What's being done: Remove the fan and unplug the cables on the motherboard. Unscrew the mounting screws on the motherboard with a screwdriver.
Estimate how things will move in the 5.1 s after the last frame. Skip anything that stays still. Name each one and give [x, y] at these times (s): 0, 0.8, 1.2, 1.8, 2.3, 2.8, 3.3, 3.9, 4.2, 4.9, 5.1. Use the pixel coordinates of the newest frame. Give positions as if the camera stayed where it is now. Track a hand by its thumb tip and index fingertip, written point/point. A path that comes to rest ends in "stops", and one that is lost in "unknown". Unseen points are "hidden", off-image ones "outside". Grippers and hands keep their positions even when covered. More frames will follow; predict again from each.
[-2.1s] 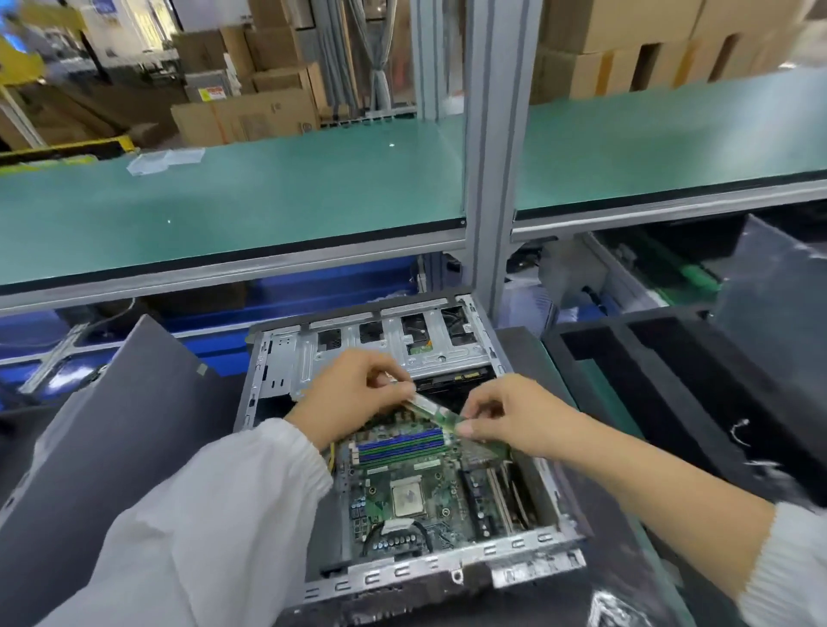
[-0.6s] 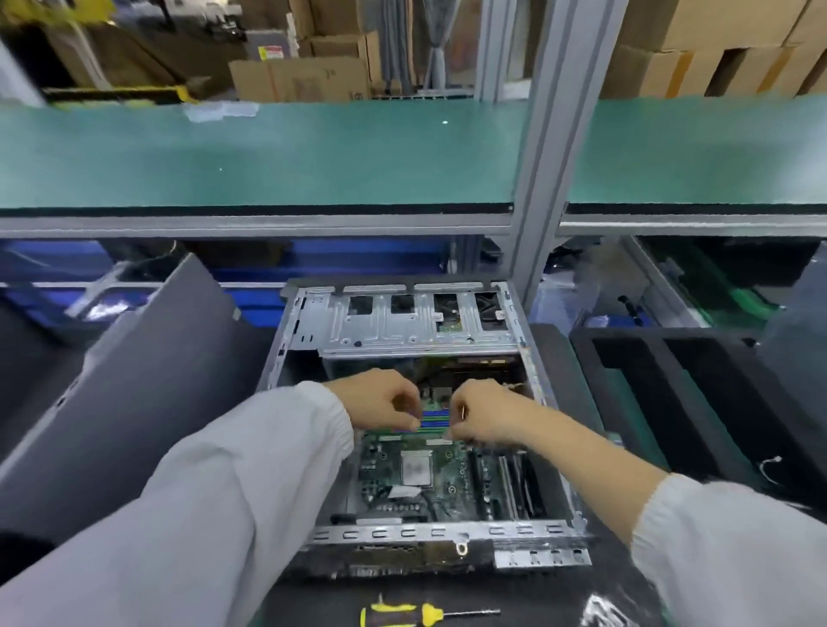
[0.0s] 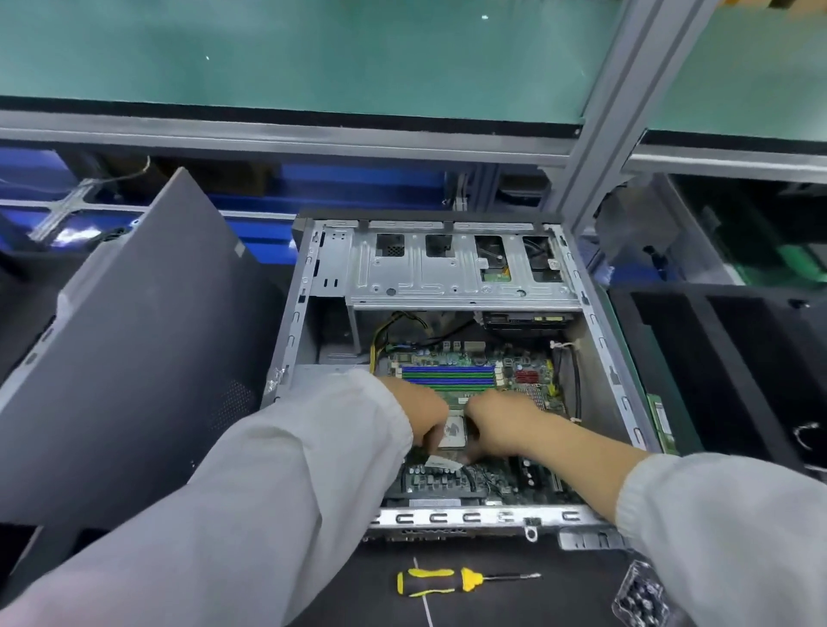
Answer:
square CPU chip: [452, 430] [452, 430] [452, 430] [452, 430] [452, 430] [450, 430] [448, 433] [457, 396] [463, 373] [819, 498] [740, 543]
left hand: [421, 442]/[423, 453] [410, 436]/[419, 454] [415, 440]/[417, 449] [420, 436]/[419, 446] [419, 436]/[417, 446] [420, 432]/[416, 438] [420, 433]/[416, 438] [431, 425]/[419, 429] [469, 399]/[461, 379] [821, 447]/[824, 464] [790, 496]/[801, 500]
right hand: [458, 462]/[476, 428] [467, 384]/[466, 388] [447, 446]/[436, 396] [447, 444]/[442, 402] [448, 445]/[442, 400] [452, 453]/[448, 402] [459, 442]/[449, 408] [461, 460]/[456, 425] [466, 381]/[458, 390] [823, 488]/[818, 496] [734, 547]/[760, 560]

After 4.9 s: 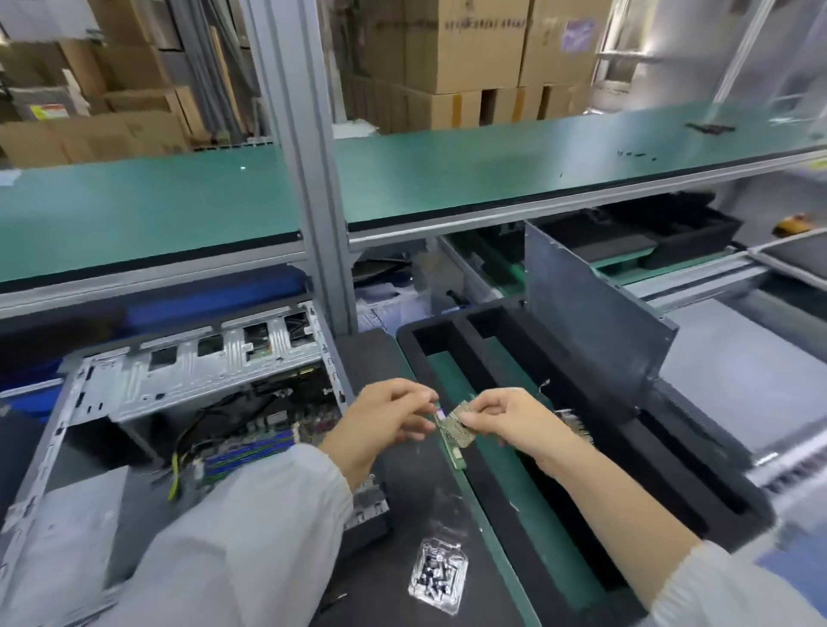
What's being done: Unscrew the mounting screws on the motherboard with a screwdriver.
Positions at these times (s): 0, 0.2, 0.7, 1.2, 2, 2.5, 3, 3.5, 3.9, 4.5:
square CPU chip: [459, 425] [484, 486] [478, 498] [478, 498] [478, 498] hidden hidden hidden hidden hidden
yellow and black screwdriver: [323, 608] [323, 608] [323, 608] [323, 608] [222, 591] [224, 374] [195, 404] [208, 431] stops
left hand: [428, 392]/[440, 402] [442, 432]/[452, 431] [392, 416]/[406, 423] [154, 622]/outside outside [54, 466]/[79, 463] [137, 430]/[147, 426] stops
right hand: [459, 418]/[463, 425] [486, 492]/[495, 492] [426, 435]/[443, 447] outside outside [130, 385]/[161, 398] [143, 414]/[165, 407] [157, 444]/[174, 429] stops

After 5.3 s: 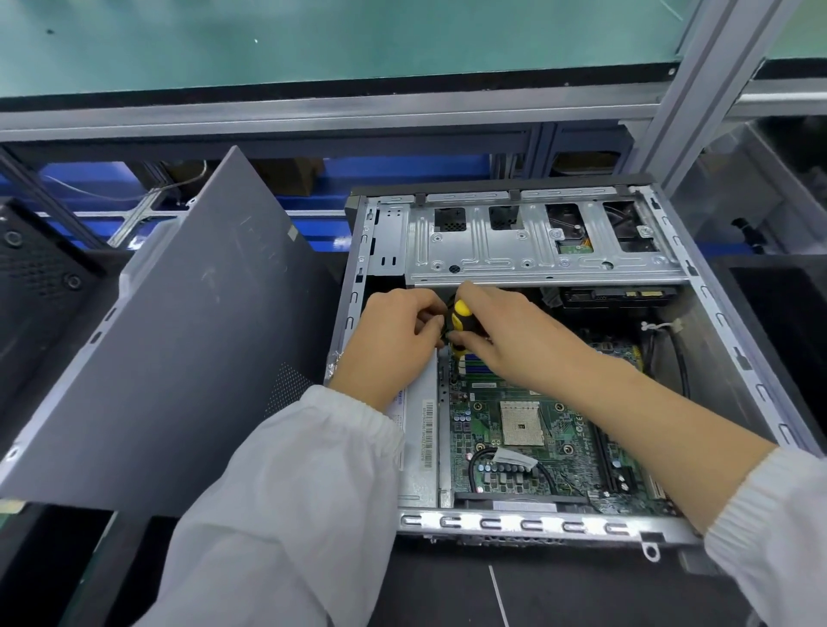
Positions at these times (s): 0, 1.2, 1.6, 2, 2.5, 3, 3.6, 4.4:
yellow and black screwdriver: [460, 318] [444, 310] [451, 307] [457, 308] [458, 309] [455, 313] [451, 309] [456, 314]
left hand: [434, 315]/[450, 311] [450, 350]/[469, 331] [459, 343]/[473, 328] [452, 346]/[478, 325] [445, 345]/[471, 331] [443, 348]/[473, 325] [447, 348]/[479, 325] [453, 349]/[477, 324]
right hand: [446, 333]/[465, 317] [422, 326]/[454, 299] [433, 314]/[456, 306] [439, 300]/[461, 287] [447, 315]/[446, 296] [436, 303]/[450, 286] [430, 296]/[450, 275] [453, 320]/[440, 293]

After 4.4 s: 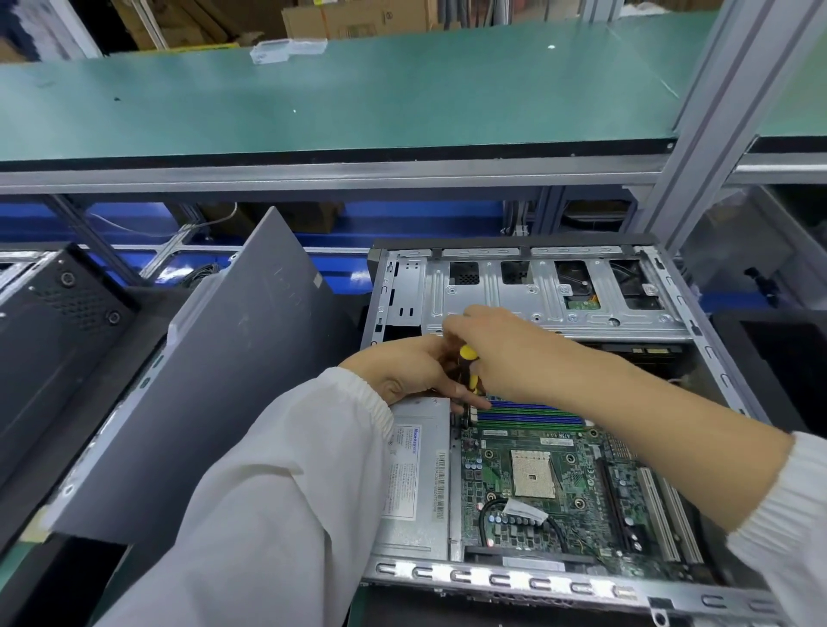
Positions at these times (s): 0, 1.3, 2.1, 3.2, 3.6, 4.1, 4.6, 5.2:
yellow and black screwdriver: [469, 365] [461, 369] [467, 356] [463, 359] [465, 362] [470, 370] [467, 350] [435, 309]
left hand: [465, 398]/[489, 374] [463, 397]/[483, 378] [465, 397]/[487, 384] [461, 398]/[482, 381] [467, 399]/[486, 377] [464, 398]/[484, 383] [472, 373]/[483, 373] [448, 314]/[464, 313]
right hand: [465, 371]/[454, 345] [459, 373]/[440, 347] [444, 349]/[462, 322] [456, 355]/[457, 340] [458, 373]/[440, 354] [454, 352]/[469, 337] [524, 380]/[523, 361] [466, 419]/[455, 401]

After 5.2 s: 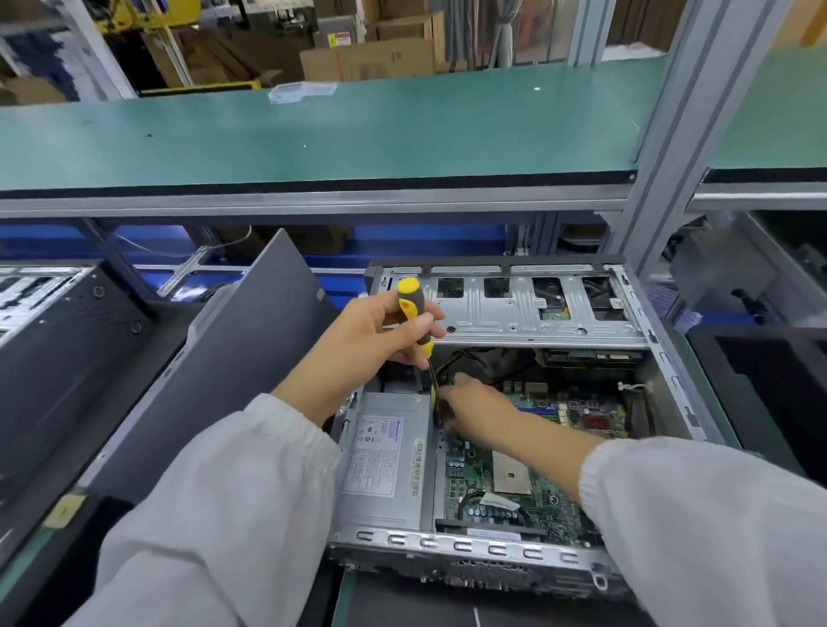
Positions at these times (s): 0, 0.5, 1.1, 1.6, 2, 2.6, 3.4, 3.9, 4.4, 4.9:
yellow and black screwdriver: [415, 313] [379, 329] [516, 320] [600, 356] [615, 378] [612, 379] [610, 381] [601, 377] [597, 388] [604, 376]
left hand: [425, 317]/[440, 317] [390, 334]/[405, 327] [534, 330]/[541, 327] [596, 401]/[615, 399] [600, 402]/[619, 391] [597, 405]/[613, 395] [598, 404]/[615, 397] [587, 402]/[601, 401] [599, 417]/[603, 400] [593, 404]/[601, 399]
right hand: [451, 420]/[442, 404] [452, 420]/[443, 403] [583, 339]/[598, 363] [580, 365]/[604, 356] [598, 378]/[612, 373] [599, 378]/[607, 372] [594, 382]/[605, 373] [578, 375]/[615, 382] [586, 391]/[579, 371] [576, 364]/[631, 377]

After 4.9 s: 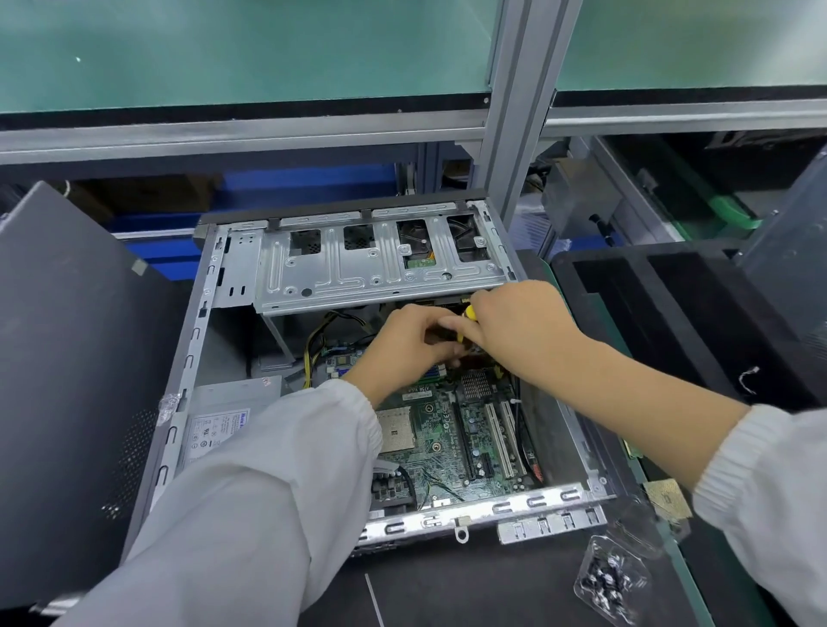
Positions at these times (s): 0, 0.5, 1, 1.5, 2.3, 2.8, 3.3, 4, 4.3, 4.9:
yellow and black screwdriver: [467, 321] [459, 331] [474, 322] [474, 322] [463, 328] [456, 324] [454, 326] [454, 325] [468, 341] [461, 327]
right hand: [438, 313]/[490, 318] [456, 332]/[454, 320] [460, 320]/[475, 315] [459, 321]/[475, 319] [452, 327]/[452, 311] [429, 329]/[470, 310] [431, 326]/[460, 306] [451, 318]/[451, 296] [456, 312]/[457, 298] [445, 309]/[464, 297]

